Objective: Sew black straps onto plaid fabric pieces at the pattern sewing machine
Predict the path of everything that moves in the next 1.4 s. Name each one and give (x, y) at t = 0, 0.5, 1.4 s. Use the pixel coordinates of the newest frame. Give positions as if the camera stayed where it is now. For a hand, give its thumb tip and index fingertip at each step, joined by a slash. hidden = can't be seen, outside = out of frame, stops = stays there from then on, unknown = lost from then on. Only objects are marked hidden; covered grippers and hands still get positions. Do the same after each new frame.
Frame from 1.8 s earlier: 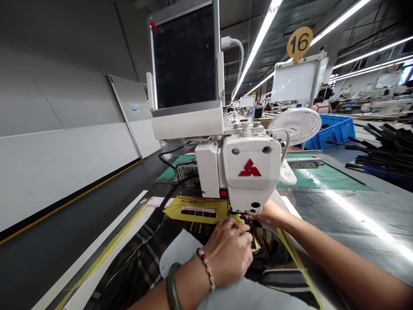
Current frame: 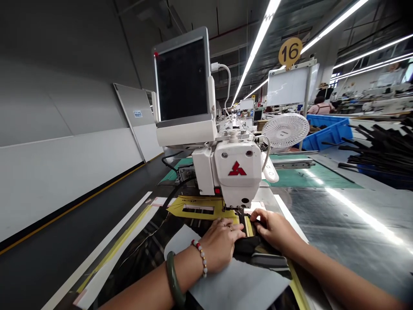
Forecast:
plaid fabric piece with white lining: (213, 276) (192, 257) (194, 250)
left hand: (233, 244)/(247, 239) (238, 244)/(245, 238) (230, 235)/(245, 233)
right hand: (260, 225)/(253, 222) (259, 225)/(241, 215) (263, 249)/(251, 252)

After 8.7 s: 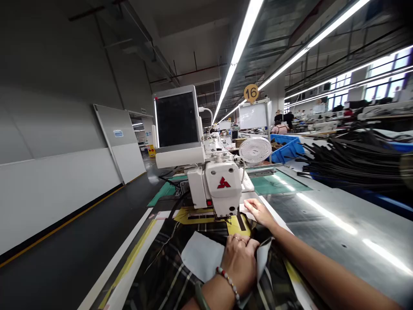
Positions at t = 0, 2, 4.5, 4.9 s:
plaid fabric piece with white lining: (203, 263) outside outside outside
black strap: hidden (334, 202) (264, 213) (343, 261)
yellow sewing template: (203, 216) (285, 226) stops
left hand: (251, 252)/(260, 247) (302, 242)/(296, 246) (247, 307)/(238, 267) (184, 267)/(188, 249)
right hand: (245, 202)/(244, 204) (403, 286)/(387, 271) unknown

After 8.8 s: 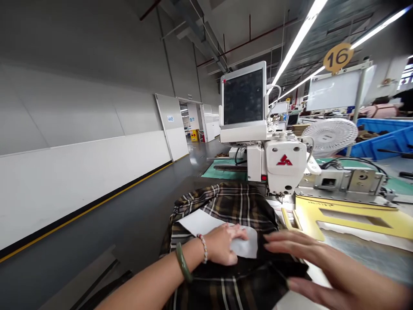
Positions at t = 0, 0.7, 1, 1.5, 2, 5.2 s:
plaid fabric piece with white lining: (226, 241) (225, 238) (224, 240) (226, 239) (226, 239) (364, 289)
left hand: (232, 257)/(246, 236) (183, 228)/(187, 220) (194, 231)/(189, 245) (211, 260)/(212, 241) (205, 237)/(207, 239) (285, 217)/(275, 219)
right hand: (279, 280)/(259, 247) (289, 231)/(288, 235) (266, 267)/(250, 251) (257, 241)/(251, 248) (261, 238)/(249, 238) unknown

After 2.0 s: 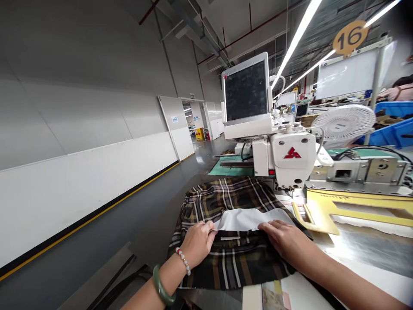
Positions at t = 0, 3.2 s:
plaid fabric piece with white lining: (236, 234) (386, 283)
yellow sewing template: (365, 212) (374, 207)
left hand: (214, 232)/(216, 234) (295, 210)/(285, 213)

